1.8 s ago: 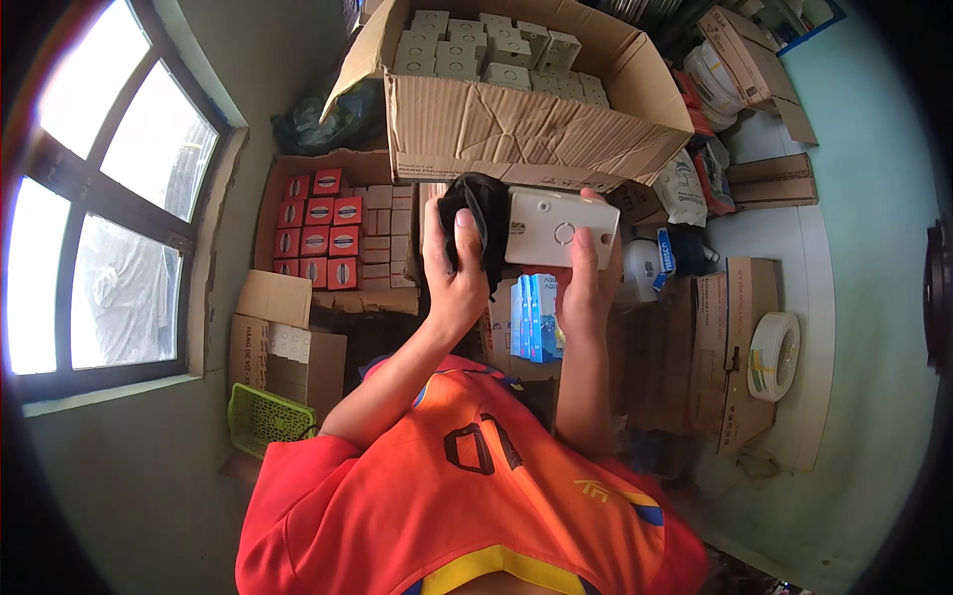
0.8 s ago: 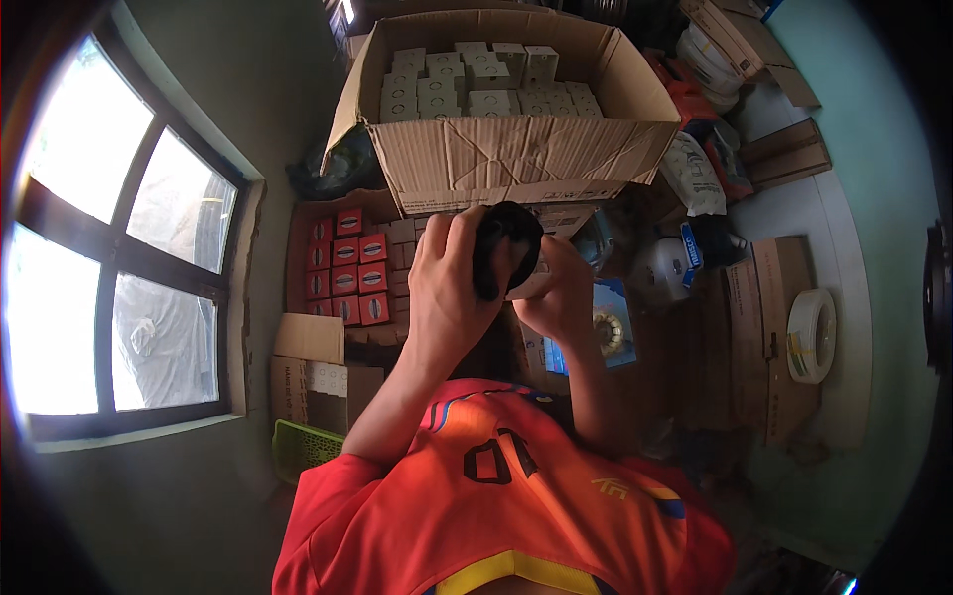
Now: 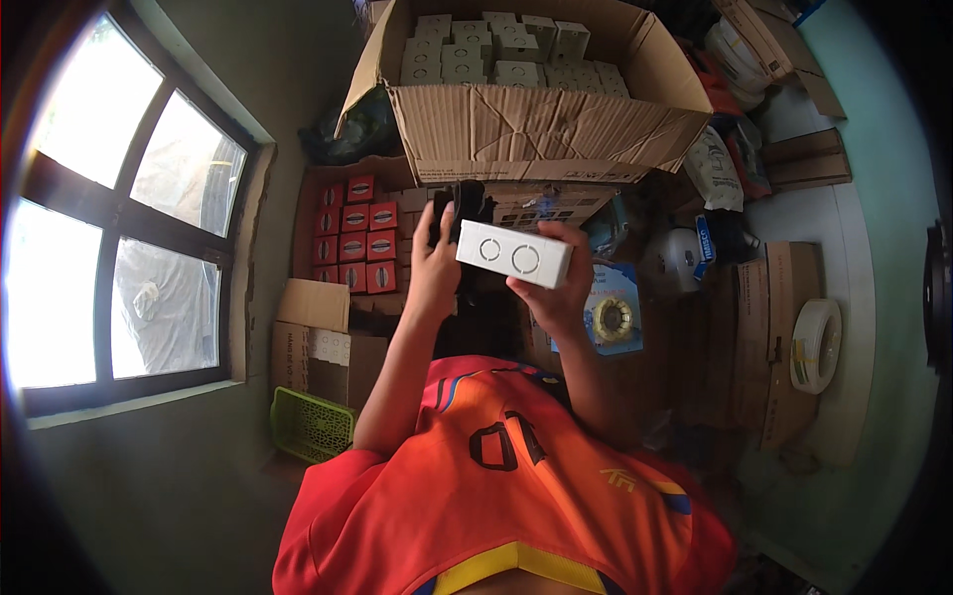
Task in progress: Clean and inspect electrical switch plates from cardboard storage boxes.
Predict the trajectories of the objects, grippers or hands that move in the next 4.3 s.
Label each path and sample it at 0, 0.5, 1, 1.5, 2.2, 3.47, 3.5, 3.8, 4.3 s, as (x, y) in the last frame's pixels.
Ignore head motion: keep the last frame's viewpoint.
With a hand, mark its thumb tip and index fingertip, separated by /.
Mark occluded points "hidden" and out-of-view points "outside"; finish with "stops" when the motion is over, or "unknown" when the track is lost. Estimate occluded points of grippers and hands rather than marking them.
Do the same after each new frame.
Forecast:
black cleaning cloth: (454, 213) (478, 226) (440, 229) (452, 229) (498, 263) (541, 285) (540, 289) (503, 285) (468, 295)
white plastic switch box: (514, 254) (520, 240) (499, 243) (504, 244) (521, 249) (563, 246) (559, 248) (514, 250) (467, 262)
left hand: (454, 244)/(451, 208) (464, 229)/(457, 206) (413, 205)/(445, 200) (477, 243)/(465, 216) (495, 274)/(492, 223) (530, 288)/(548, 250) (529, 297)/(550, 259) (488, 301)/(514, 257) (464, 320)/(471, 271)
right hand: (503, 275)/(541, 221) (509, 251)/(536, 201) (513, 276)/(508, 267) (501, 284)/(504, 272) (542, 257)/(542, 200) (584, 260)/(582, 200) (587, 259)/(582, 200) (541, 255)/(531, 206) (494, 249)/(463, 213)

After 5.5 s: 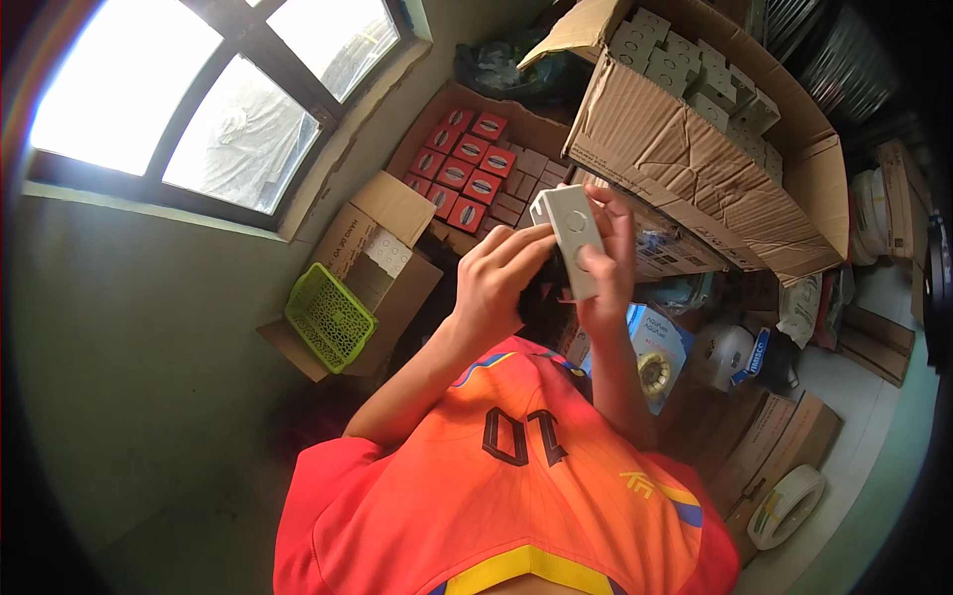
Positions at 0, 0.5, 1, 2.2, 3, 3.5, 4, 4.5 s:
black cleaning cloth: (545, 283) (554, 282) (517, 259) (467, 208) (537, 257) (560, 257) (548, 258) (553, 223)
white plastic switch box: (569, 241) (565, 238) (612, 239) (604, 232) (593, 232) (597, 230) (582, 233) (598, 230)
left hand: (549, 279)/(555, 235) (540, 282)/(557, 243) (499, 260)/(507, 238) (486, 217)/(475, 188) (528, 269)/(551, 225) (544, 271)/(567, 231) (536, 268)/(564, 235) (552, 253)/(573, 219)
right hand: (587, 251)/(593, 182) (607, 235)/(578, 183) (644, 226)/(612, 179) (645, 240)/(631, 175) (610, 247)/(612, 179) (611, 243)/(619, 185) (593, 246)/(604, 193) (609, 246)/(616, 193)

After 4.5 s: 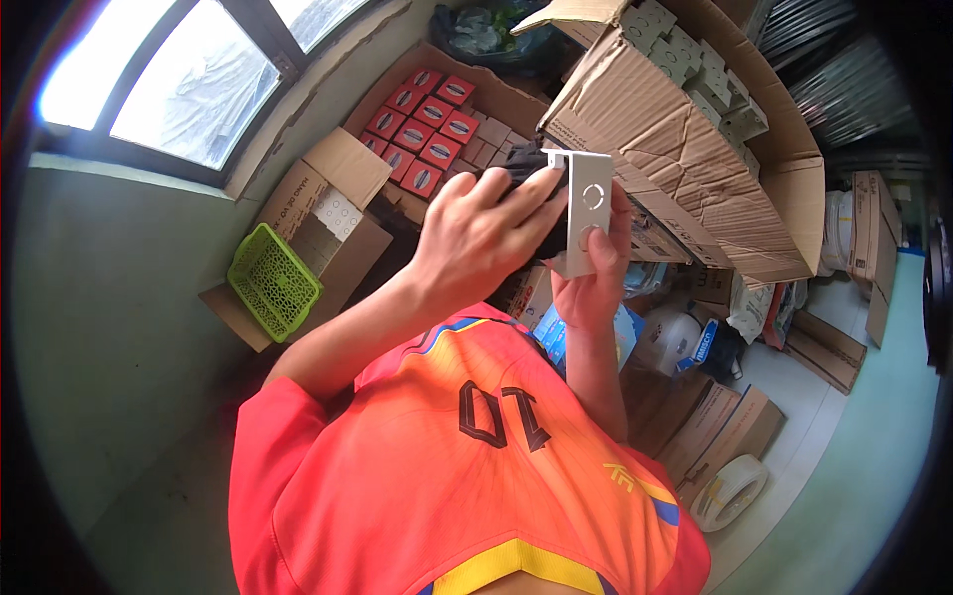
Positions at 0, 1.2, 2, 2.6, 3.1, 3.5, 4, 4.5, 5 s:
black cleaning cloth: (533, 201) (482, 261) (522, 266) (532, 244) (516, 241) (504, 244) (507, 238) (600, 205) (534, 187)
white plastic switch box: (579, 213) (589, 222) (579, 212) (520, 178) (547, 187) (525, 186) (513, 167) (488, 181) (508, 228)
left hand: (528, 232)/(556, 199) (458, 277)/(508, 231) (519, 275)/(546, 241) (527, 251)/(533, 217) (470, 165)/(533, 169) (509, 185)/(529, 171) (466, 145)/(524, 139) (436, 130)/(518, 135) (468, 151)/(534, 164)
right hand: (591, 232)/(601, 177) (630, 232)/(616, 184) (567, 247)/(619, 207) (591, 235)/(554, 195) (513, 238)/(581, 183) (487, 254)/(506, 215) (473, 264)/(505, 236) (625, 238)/(652, 182) (527, 207)/(545, 170)

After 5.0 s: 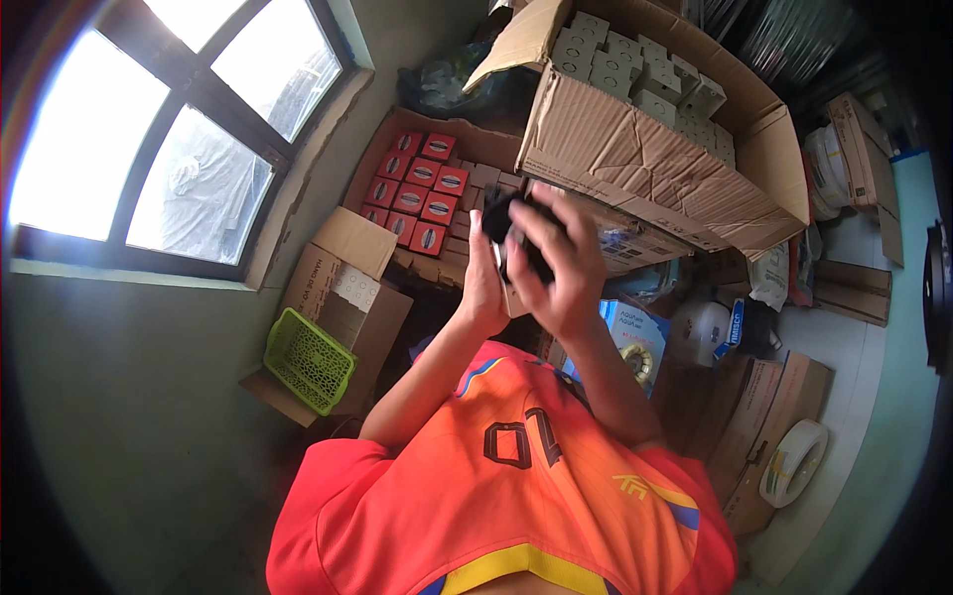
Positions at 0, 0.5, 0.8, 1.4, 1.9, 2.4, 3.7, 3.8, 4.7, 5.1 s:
black cleaning cloth: (515, 231) (514, 273) (547, 237) (575, 228) (534, 221) (526, 270) (479, 242) (481, 238) (544, 308) (563, 306)
white plastic switch box: (506, 271) (509, 213) (525, 215) (524, 233) (504, 234) (500, 217) (463, 226) (442, 209) (733, 70) (713, 111)
left hand: (453, 211)/(515, 207) (447, 186)/(532, 187) (454, 207)/(553, 190) (538, 280)/(538, 199) (467, 168)/(528, 182) (450, 164)/(509, 165) (436, 191)/(466, 198) (381, 176)/(414, 177) (738, 75)/(749, 48) (719, 125)/(718, 91)
right hand: (514, 249)/(519, 213) (510, 288)/(512, 264) (546, 261)/(550, 236) (592, 212)/(584, 199) (540, 239)/(546, 212) (529, 283)/(535, 264) (486, 265)/(486, 245) (490, 264)/(485, 246) (542, 309)/(540, 295) (562, 313)/(557, 300)

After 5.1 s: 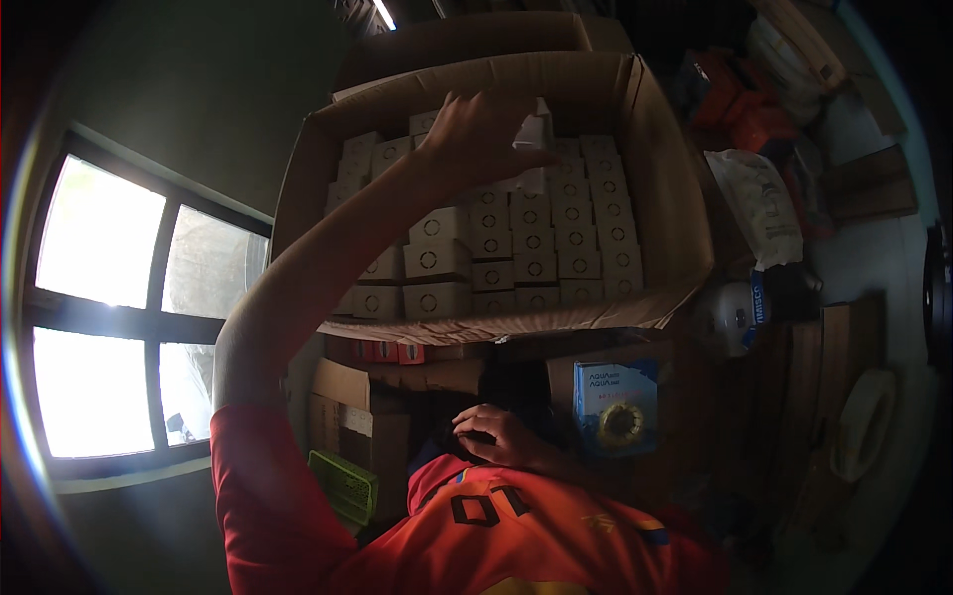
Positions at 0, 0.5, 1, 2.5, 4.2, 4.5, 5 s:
black cleaning cloth: (465, 437) (477, 434) (486, 430) (506, 422) (484, 417) (467, 431) (405, 458)
white plastic switch box: (527, 153) (517, 157) (497, 150) stops
white plastic switch box: hidden hidden hidden hidden (265, 192) (237, 417) (332, 456)
left hand: (546, 165)/(530, 114) (528, 177)/(513, 140) (500, 138)/(483, 117) (430, 190)/(436, 152) (197, 219)/(181, 188) (199, 423)/(199, 388) (307, 445)/(324, 434)
right hand: (464, 444)/(458, 433) (472, 441)/(465, 431) (483, 431)/(477, 421) (496, 424)/(490, 415) (484, 411)/(477, 406) (481, 394)/(448, 411) (402, 425)/(396, 430)

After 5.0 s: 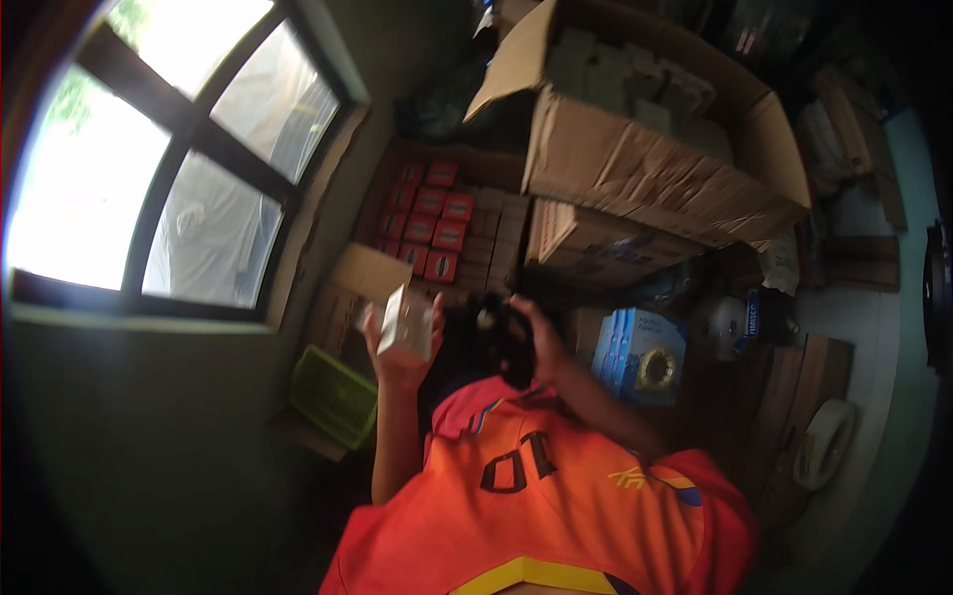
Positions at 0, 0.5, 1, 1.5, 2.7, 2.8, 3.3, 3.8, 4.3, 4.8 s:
black cleaning cloth: (503, 339) (542, 294) (584, 276) (638, 251) (575, 195) (574, 207) (534, 210) (522, 226) (479, 259) (518, 248)
white plastic switch box: (405, 327) (451, 308) (478, 286) (525, 271) (503, 237) (486, 234) (495, 246) (475, 249) (469, 269) (501, 281)
left hand: (369, 309)/(408, 294) (420, 276)/(464, 266) (446, 260)/(475, 232) (505, 246)/(544, 243) (460, 207)/(506, 198) (445, 206)/(481, 190) (491, 230)/(488, 207) (432, 233)/(469, 225) (442, 223)/(468, 237) (476, 245)/(473, 226)
right hand: (520, 296)/(497, 307) (583, 275)/(540, 264) (624, 254)/(583, 240) (675, 229)/(650, 199) (581, 194)/(580, 166) (576, 215)/(578, 188) (530, 218)/(539, 186) (509, 247)/(514, 215) (490, 281)/(473, 258) (497, 290)/(521, 218)

